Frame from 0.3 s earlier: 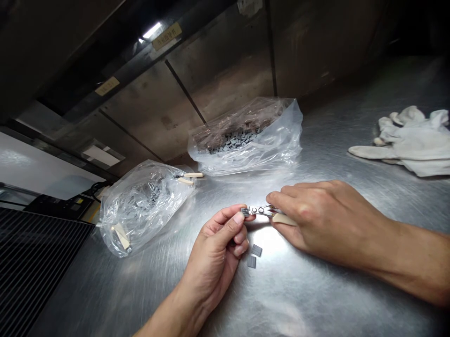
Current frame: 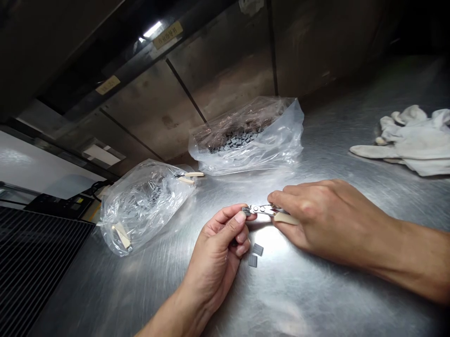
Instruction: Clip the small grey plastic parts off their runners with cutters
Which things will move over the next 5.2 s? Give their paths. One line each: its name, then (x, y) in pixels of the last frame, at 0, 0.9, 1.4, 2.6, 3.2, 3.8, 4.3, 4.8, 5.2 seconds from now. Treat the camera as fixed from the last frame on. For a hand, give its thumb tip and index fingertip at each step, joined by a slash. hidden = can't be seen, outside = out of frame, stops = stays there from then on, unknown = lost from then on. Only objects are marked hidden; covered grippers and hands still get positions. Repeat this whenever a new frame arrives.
cream-handled cutters: (270, 212) (270, 210) (270, 212) (272, 200) (269, 242) (272, 216) (269, 207) stops
small grey plastic part: (246, 212) (248, 213) (248, 214) (246, 214) (222, 219) (240, 252) (235, 243) stops
small grey plastic part: (258, 250) (258, 250) (258, 250) (258, 250) (254, 238) (250, 224) (243, 214) stops
left hand: (247, 212)/(247, 209) (247, 212)/(248, 210) (248, 213)/(250, 210) (246, 214)/(247, 206) (224, 207)/(226, 202) (249, 218)/(259, 235) (243, 210)/(249, 211) stops
right hand: (279, 211)/(282, 214) (281, 213)/(285, 213) (278, 212)/(281, 213) (278, 205)/(283, 211) (261, 248)/(255, 243) (255, 229)/(255, 218) (284, 204)/(265, 195) (282, 203)/(270, 197) (279, 203)/(272, 198)

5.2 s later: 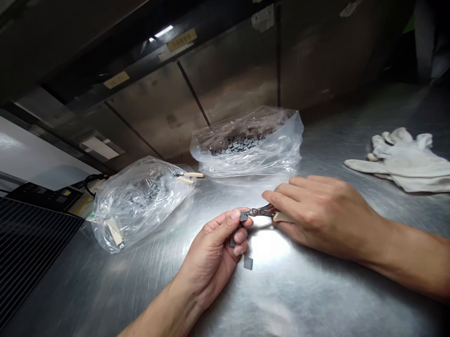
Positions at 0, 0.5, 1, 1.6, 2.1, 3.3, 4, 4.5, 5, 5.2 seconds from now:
right hand: (278, 208)/(271, 203) (276, 212)/(267, 202) (276, 213)/(274, 208) (279, 213)/(277, 216) (274, 215)/(264, 203) (275, 216)/(268, 210) (276, 218)/(273, 218) (274, 213)/(273, 216) (278, 211)/(271, 206) (277, 211)/(271, 207)

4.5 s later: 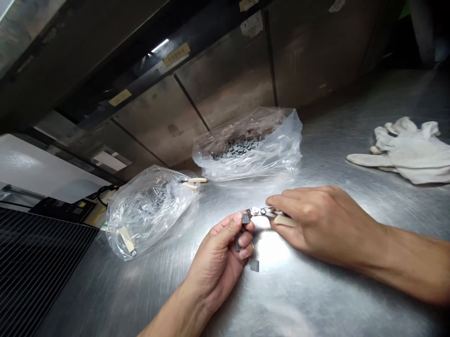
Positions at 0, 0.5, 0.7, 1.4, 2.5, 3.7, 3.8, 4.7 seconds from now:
right hand: (277, 214)/(277, 217) (282, 212)/(274, 207) (280, 211)/(274, 208) (281, 213)/(282, 211) (282, 213)/(282, 211) (282, 218)/(282, 220) (282, 220)/(281, 220) (283, 221)/(286, 223)

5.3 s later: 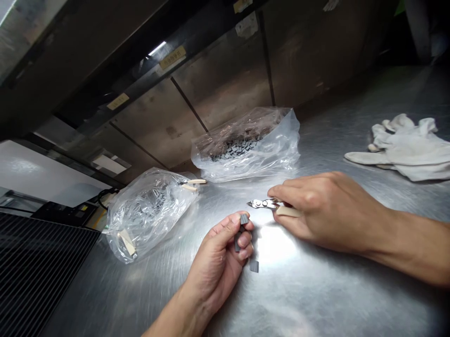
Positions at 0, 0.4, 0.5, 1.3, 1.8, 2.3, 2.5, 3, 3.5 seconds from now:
cream-handled cutters: (271, 206) (271, 207) (270, 207) (270, 208) (268, 212) (268, 215) stops
left hand: (242, 217)/(249, 217) (241, 217)/(248, 218) (241, 217)/(247, 216) (251, 220)/(248, 216) (253, 221)/(246, 220) (255, 222)/(250, 217) (255, 222)/(250, 217) (248, 222)/(247, 218) (250, 222)/(248, 219)
right hand: (281, 208)/(283, 211) (281, 207)/(278, 206) (280, 208)/(278, 206) (282, 207)/(281, 208) (282, 210)/(276, 205) (283, 214)/(285, 214) (280, 216)/(282, 215) stops

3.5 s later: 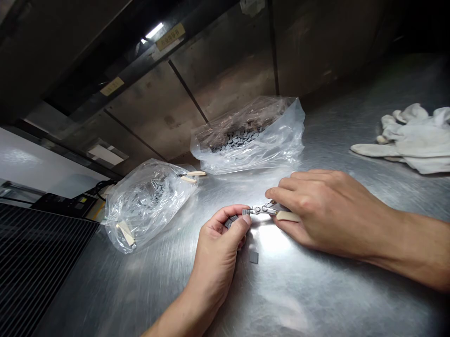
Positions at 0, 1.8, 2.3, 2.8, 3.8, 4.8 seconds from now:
cream-handled cutters: (270, 211) (261, 206) hidden hidden (275, 193) (273, 206)
small grey plastic part: (253, 257) (253, 257) hidden hidden (247, 206) (250, 210)
left hand: (251, 213)/(248, 211) (216, 201)/(220, 201) unknown
right hand: (281, 209)/(282, 210) (272, 210)/(273, 205) unknown

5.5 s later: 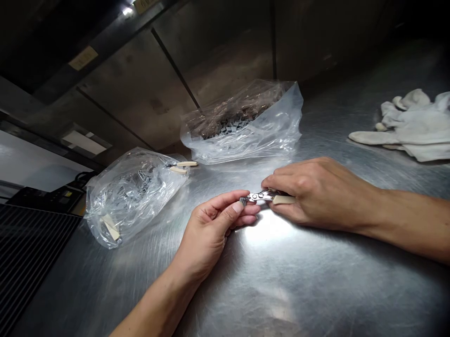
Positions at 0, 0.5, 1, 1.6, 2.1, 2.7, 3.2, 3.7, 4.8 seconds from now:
cream-handled cutters: (266, 198) (270, 185) (265, 194) (261, 194) (260, 194) (261, 196) (262, 197) (263, 192) (261, 199)
small grey plastic part: (243, 200) (242, 199) (230, 193) (238, 197) (238, 198) (237, 198) (237, 200) (238, 197) (240, 201)
left hand: (246, 203)/(249, 194) (243, 200)/(246, 188) (231, 193)/(232, 186) (236, 198)/(238, 195) (235, 202)/(237, 194) (236, 203)/(239, 196) (236, 203)/(236, 192) (239, 205)/(237, 190) (246, 206)/(241, 193)
right hand: (275, 195)/(275, 198) (278, 187)/(281, 191) (277, 194)/(273, 196) (276, 190)/(268, 188) (270, 190)/(268, 187) (268, 196)/(273, 191) (274, 195)/(278, 199) (276, 189)/(273, 189) (272, 198)/(276, 200)

